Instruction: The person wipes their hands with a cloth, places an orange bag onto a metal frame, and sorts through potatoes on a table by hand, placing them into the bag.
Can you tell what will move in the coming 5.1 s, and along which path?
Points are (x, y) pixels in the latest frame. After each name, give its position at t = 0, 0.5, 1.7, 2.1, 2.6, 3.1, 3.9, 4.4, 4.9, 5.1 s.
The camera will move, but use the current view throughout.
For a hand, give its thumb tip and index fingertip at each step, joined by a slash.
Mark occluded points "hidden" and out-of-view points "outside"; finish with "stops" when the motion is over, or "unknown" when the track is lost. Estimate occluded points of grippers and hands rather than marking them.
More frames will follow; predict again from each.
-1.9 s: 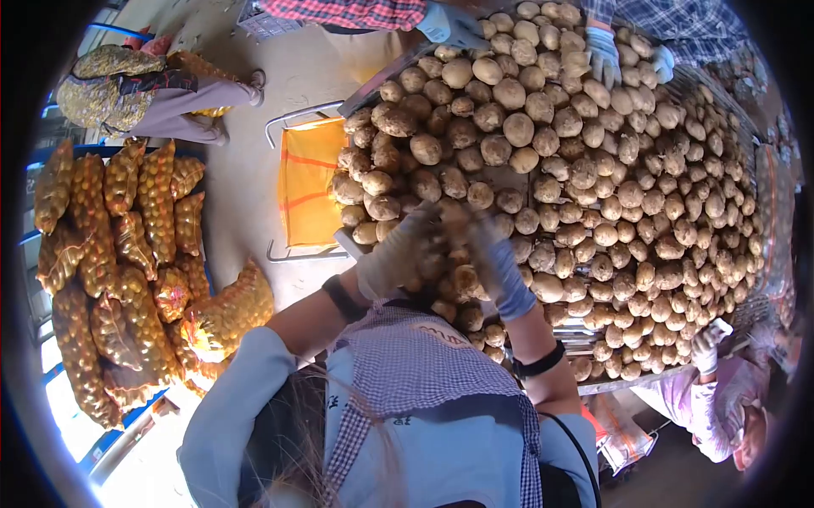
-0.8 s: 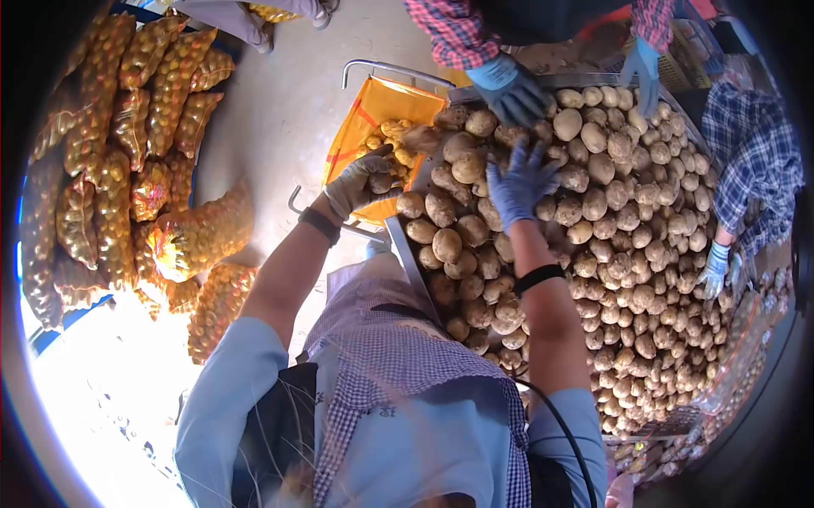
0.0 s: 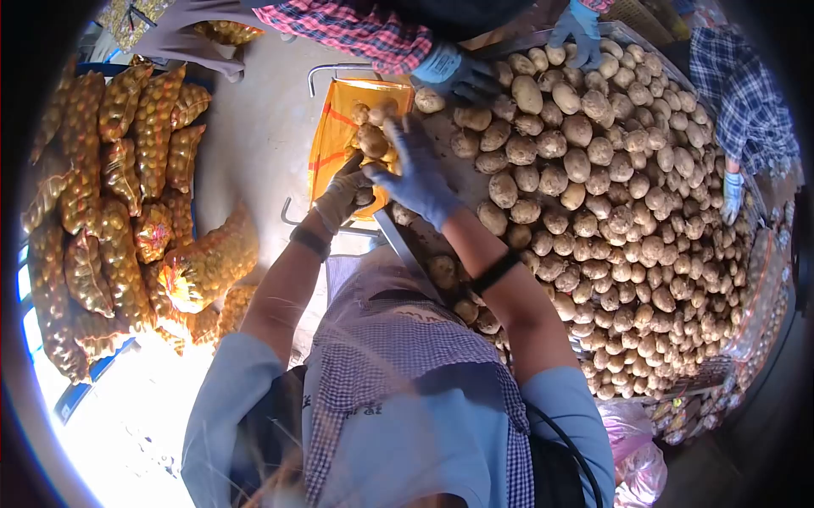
handful of brown potatoes: (364, 194) (361, 205) (419, 224) (474, 344) (381, 468) hidden hidden hidden hidden hidden
left hand: (375, 177)/(373, 151) (370, 189)/(366, 164) (373, 187)/(411, 193) (463, 332)/(481, 299) (423, 429)/(432, 424) (425, 436)/(432, 430) (418, 280)/(432, 260) (427, 254)/(430, 226) (485, 305)/(512, 286) (468, 281)/(494, 262)
right hand: (381, 175)/(400, 123) (423, 243)/(445, 191) (462, 212)/(442, 207) (511, 359)/(494, 327) (377, 481)/(387, 475) (383, 471)/(384, 464) (456, 284)/(505, 278) (531, 332)/(563, 338) (521, 332)/(562, 328) (556, 302)/(594, 299)

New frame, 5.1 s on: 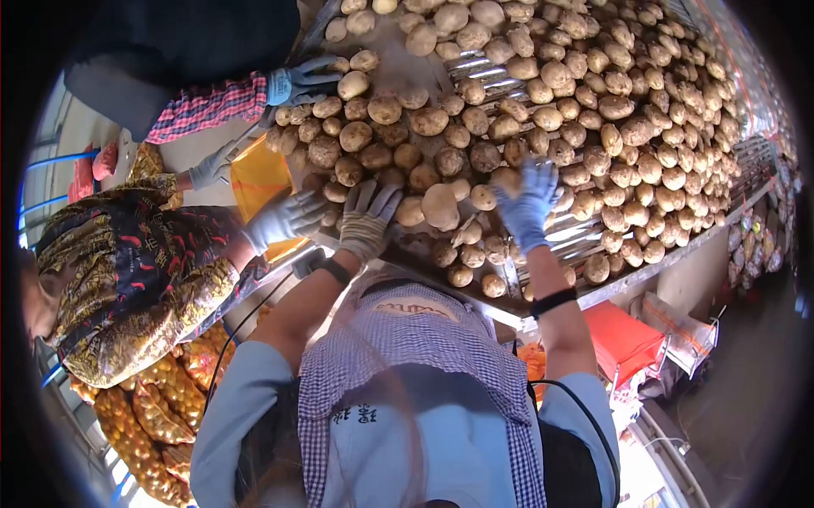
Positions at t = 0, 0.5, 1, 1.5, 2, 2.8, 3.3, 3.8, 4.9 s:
left hand: (397, 228)/(399, 194) (406, 209)/(398, 176) (381, 213)/(377, 186) (400, 167)/(404, 142) (454, 185)/(453, 148) (393, 200)/(387, 169) (403, 158)/(394, 132) (374, 159)/(364, 136) (466, 201)/(477, 162)
right hand: (489, 186)/(529, 154) (511, 188)/(537, 162) (426, 167)/(433, 140) (455, 162)/(459, 136) (551, 132)/(579, 111) (567, 33)/(601, 24) (481, 131)/(498, 91) (486, 117)/(499, 88) (599, 150)/(645, 159)

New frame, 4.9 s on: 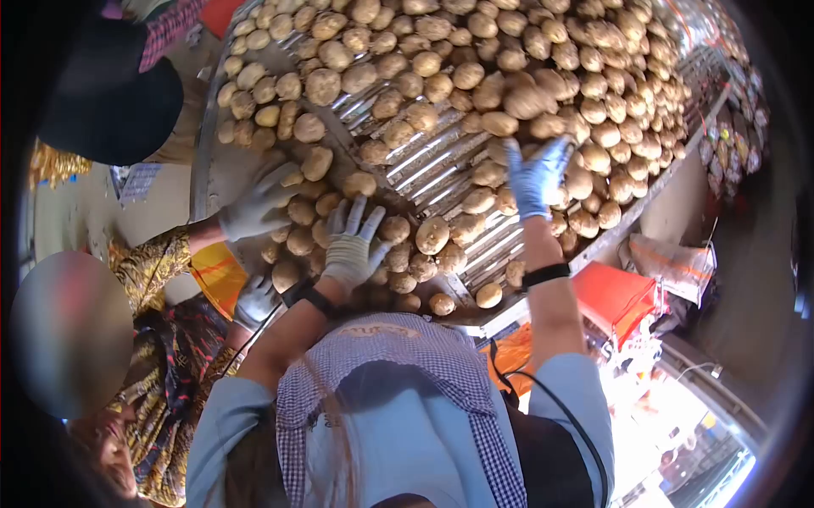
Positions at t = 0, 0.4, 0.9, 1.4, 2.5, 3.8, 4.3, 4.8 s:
handful of brown potatoes: hidden hidden hidden (365, 269) (328, 312) (474, 445) outside hidden
left hand: (386, 246)/(382, 209) (347, 263)/(345, 230) (368, 262)/(365, 241) (368, 247)/(378, 246) (325, 311)/(332, 281) (470, 452)/(495, 436) (481, 448)/(494, 439) (453, 398)/(465, 386)
right hand: (505, 144)/(563, 132) (379, 243)/(393, 197) (463, 208)/(479, 188) (406, 196)/(411, 173) (408, 218)/(406, 203) (497, 438)/(489, 430) outside (504, 405)/(505, 398)

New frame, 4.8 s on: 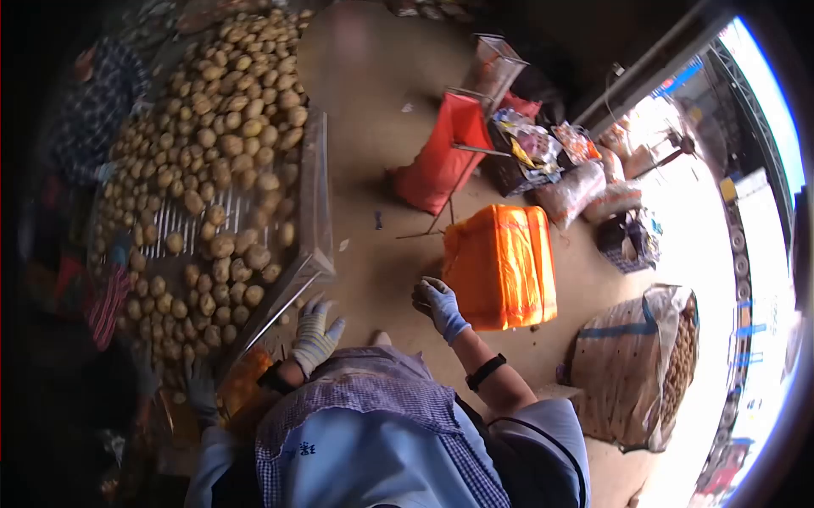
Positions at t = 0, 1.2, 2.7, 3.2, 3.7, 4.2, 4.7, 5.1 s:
left hand: (341, 323)/(333, 303) (210, 341)/(189, 341) (205, 319)/(185, 317) (198, 322)/(179, 320) (170, 322)/(155, 324) (176, 315)/(158, 316) (181, 316)/(164, 319) (178, 314)/(159, 314)
right hand: (424, 285)/(423, 281) (192, 191)/(189, 163) (213, 299)/(191, 269) (175, 290)/(157, 266) (124, 240)/(110, 232) (153, 300)/(144, 290) (124, 208)/(123, 185) (162, 307)/(149, 301)

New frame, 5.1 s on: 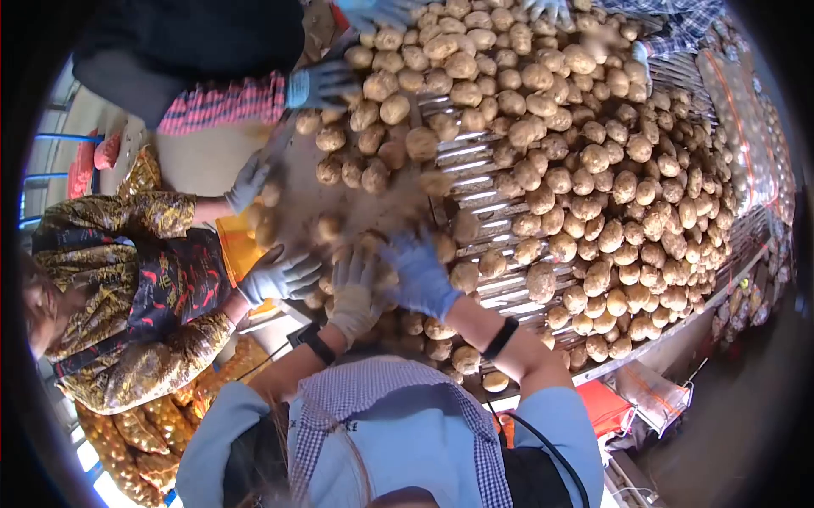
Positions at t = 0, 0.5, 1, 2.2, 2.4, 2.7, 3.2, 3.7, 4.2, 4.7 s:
handful of brown potatoes: hidden hidden hidden hidden hidden hidden (370, 278) (345, 300) (333, 302) (362, 300)
left hand: (385, 292)/(372, 254) (389, 288)/(374, 248) (396, 234)/(383, 194) (381, 223)/(380, 197) (423, 261)/(425, 228) (406, 276)/(407, 261) (371, 245)/(393, 250) (353, 285)/(373, 250) (332, 298)/(348, 267) (367, 286)/(377, 270)
right hand: (385, 279)/(384, 237) (455, 203)/(484, 171) (417, 221)/(440, 174) (409, 319)/(409, 301) (467, 241)/(464, 225) (464, 240)/(459, 219) (415, 219)/(424, 192) (380, 261)/(382, 233) (351, 236)/(348, 222) (388, 290)/(398, 247)

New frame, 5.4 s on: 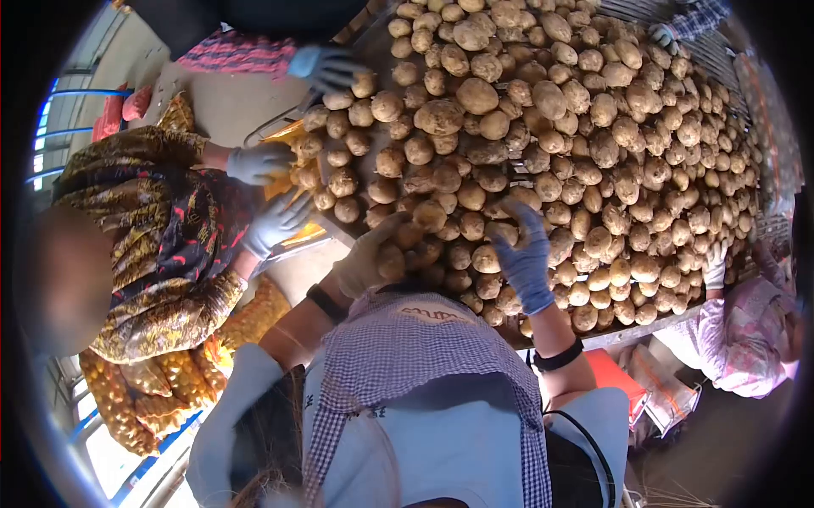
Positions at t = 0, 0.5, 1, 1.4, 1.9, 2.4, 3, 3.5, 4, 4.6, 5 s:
handful of brown potatoes: (401, 251) (496, 303) (478, 439) outside hidden hidden hidden hidden hidden hidden hidden
round brown potato: hidden hidden hidden hidden hidden hidden (415, 252) (537, 290) (497, 322) (489, 349) (483, 370)
left hand: (414, 254)/(419, 226) (457, 277)/(478, 246) (529, 343)/(526, 340) (540, 380)/(537, 377) (496, 339)/(498, 331) (406, 304)/(403, 283) (414, 246)/(413, 233) (517, 298)/(531, 274) (494, 314)/(498, 302) (474, 344)/(479, 333) (408, 312)/(414, 297)
right hand: (486, 230)/(499, 208) (534, 286)/(501, 259) (486, 451)/(489, 445) (463, 499)/(464, 486) (561, 386)/(571, 377) (500, 235)/(534, 206) (533, 157)/(553, 134) (524, 311)/(571, 246) (479, 340)/(524, 294) (483, 364)/(465, 336) (498, 392)/(500, 347)

